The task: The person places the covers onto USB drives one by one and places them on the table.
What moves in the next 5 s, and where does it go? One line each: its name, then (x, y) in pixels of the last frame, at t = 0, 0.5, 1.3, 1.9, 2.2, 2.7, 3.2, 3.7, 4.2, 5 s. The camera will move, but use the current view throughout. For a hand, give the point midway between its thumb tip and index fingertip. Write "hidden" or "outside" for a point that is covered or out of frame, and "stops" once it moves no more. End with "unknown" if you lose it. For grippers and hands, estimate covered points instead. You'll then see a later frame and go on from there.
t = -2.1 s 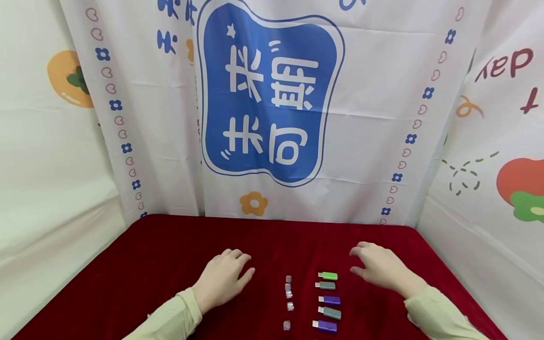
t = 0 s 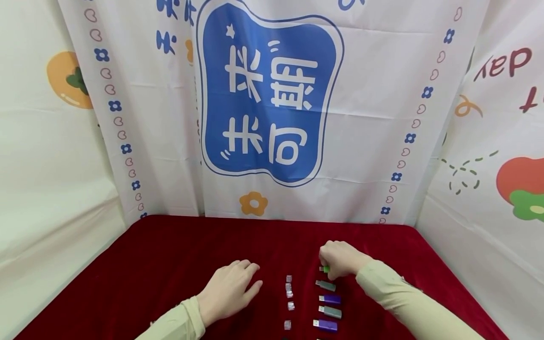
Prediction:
green USB drive: (325, 269) (333, 253) (344, 251) (346, 252) (344, 253) (343, 255) (344, 254) stops
clear plastic USB cap: (289, 279) (289, 279) (289, 279) (289, 279) (289, 279) (289, 278) (292, 271) (296, 262) (300, 252) (295, 249)
left hand: (252, 276) (261, 270) (266, 262) (279, 266) (280, 274) (281, 279) (280, 277) (290, 267) (296, 255) (290, 252)
right hand: (324, 268) (323, 257) (334, 254) (335, 254) (334, 257) (333, 259) (334, 260) (335, 258) (334, 256) (333, 253)

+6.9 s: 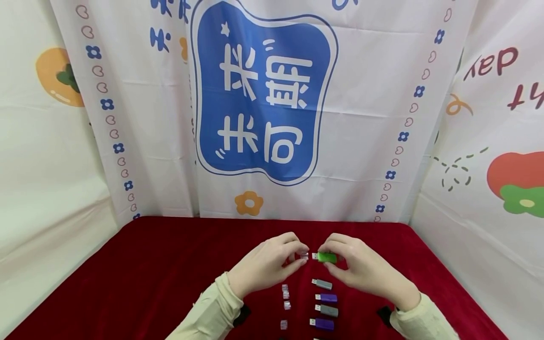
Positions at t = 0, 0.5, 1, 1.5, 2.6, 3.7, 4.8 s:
green USB drive: (326, 257) (323, 260) (320, 261) (320, 259) (315, 260) (306, 261) (302, 272)
clear plastic USB cap: (303, 256) (309, 259) (309, 260) (308, 259) (309, 259) (298, 261) (294, 272)
left hand: (299, 259) (303, 263) (301, 262) (300, 262) (302, 263) (281, 256) (275, 261)
right hand: (313, 263) (310, 266) (309, 266) (309, 264) (308, 263) (296, 265) (301, 266)

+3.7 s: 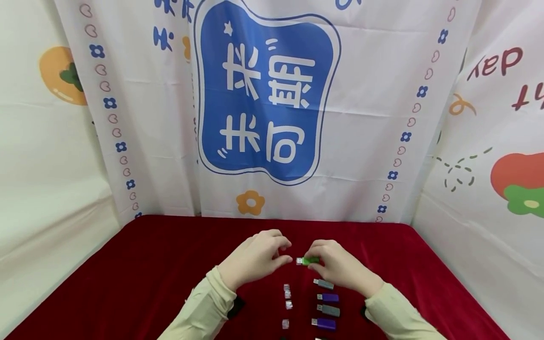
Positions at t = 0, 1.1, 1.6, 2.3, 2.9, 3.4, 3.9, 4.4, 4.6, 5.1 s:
green USB drive: (309, 261) (304, 272) stops
gray USB drive: (325, 284) (325, 284) (325, 284) (324, 285) (321, 254) (323, 250) (329, 247) (327, 249) (326, 251) (324, 253)
clear plastic USB cap: (300, 261) (296, 271) stops
left hand: (283, 255) (277, 261) (278, 265) (277, 267) (276, 267) (276, 270) (277, 275) (277, 280) (275, 282) (276, 286)
right hand: (298, 265) (303, 266) (315, 281) (313, 283) (314, 258) (316, 254) (321, 254) (319, 256) stops

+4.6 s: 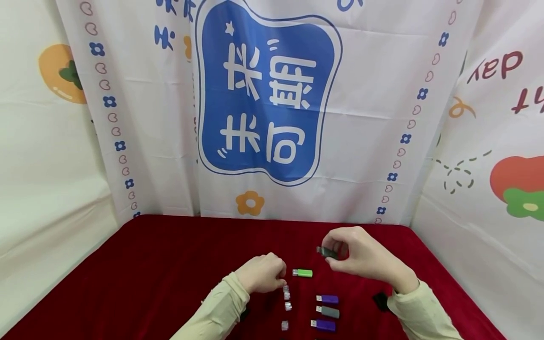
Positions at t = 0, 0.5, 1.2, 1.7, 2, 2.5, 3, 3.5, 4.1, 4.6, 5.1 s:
clear plastic USB cap: (286, 289) (286, 289) (286, 289) (286, 289) (286, 290) hidden hidden hidden (289, 272) (295, 254) (299, 249)
left hand: (275, 283) (276, 287) (278, 287) (278, 288) (278, 289) (280, 290) (280, 289) (279, 286) (281, 275) (290, 258) (295, 251)

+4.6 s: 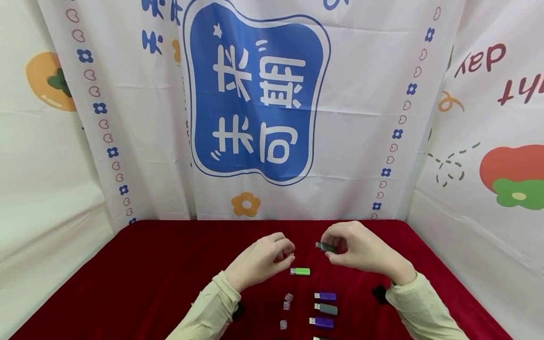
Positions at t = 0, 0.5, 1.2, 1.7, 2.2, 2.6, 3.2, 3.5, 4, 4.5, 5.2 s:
gray USB drive: (326, 246) (325, 248) (323, 251) (320, 254) (317, 255) (316, 255) (315, 256) (314, 256) (313, 255) (309, 256) (305, 275)
clear plastic USB cap: (290, 253) (293, 247) (297, 250) (300, 254) (301, 255) (302, 255) (303, 256) (302, 255) (302, 256) (299, 256) (299, 276)
left hand: (285, 257) (290, 250) (294, 253) (296, 256) (297, 258) (297, 259) (296, 259) (296, 260) (295, 260) (292, 260) (276, 254)
right hand: (318, 252) (318, 252) (313, 255) (310, 256) (307, 258) (306, 259) (304, 259) (303, 260) (303, 259) (298, 260) (299, 276)

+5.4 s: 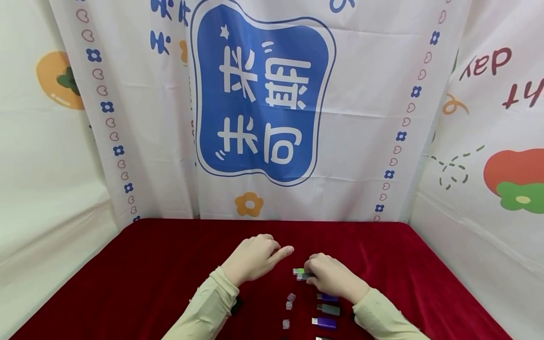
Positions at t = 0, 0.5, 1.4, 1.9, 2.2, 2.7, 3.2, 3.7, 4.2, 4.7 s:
purple USB drive: (328, 297) (328, 297) (328, 297) (325, 296) (325, 296) (320, 282) (318, 261) (322, 254) (325, 249) (325, 250)
left hand: (278, 255) (274, 261) (269, 264) (269, 267) (269, 269) (267, 269) (274, 280) (278, 288) (283, 287) (282, 295)
right hand: (299, 279) (297, 284) (320, 288) (322, 296) (322, 298) (314, 284) (312, 267) (315, 258) (318, 254) (317, 254)

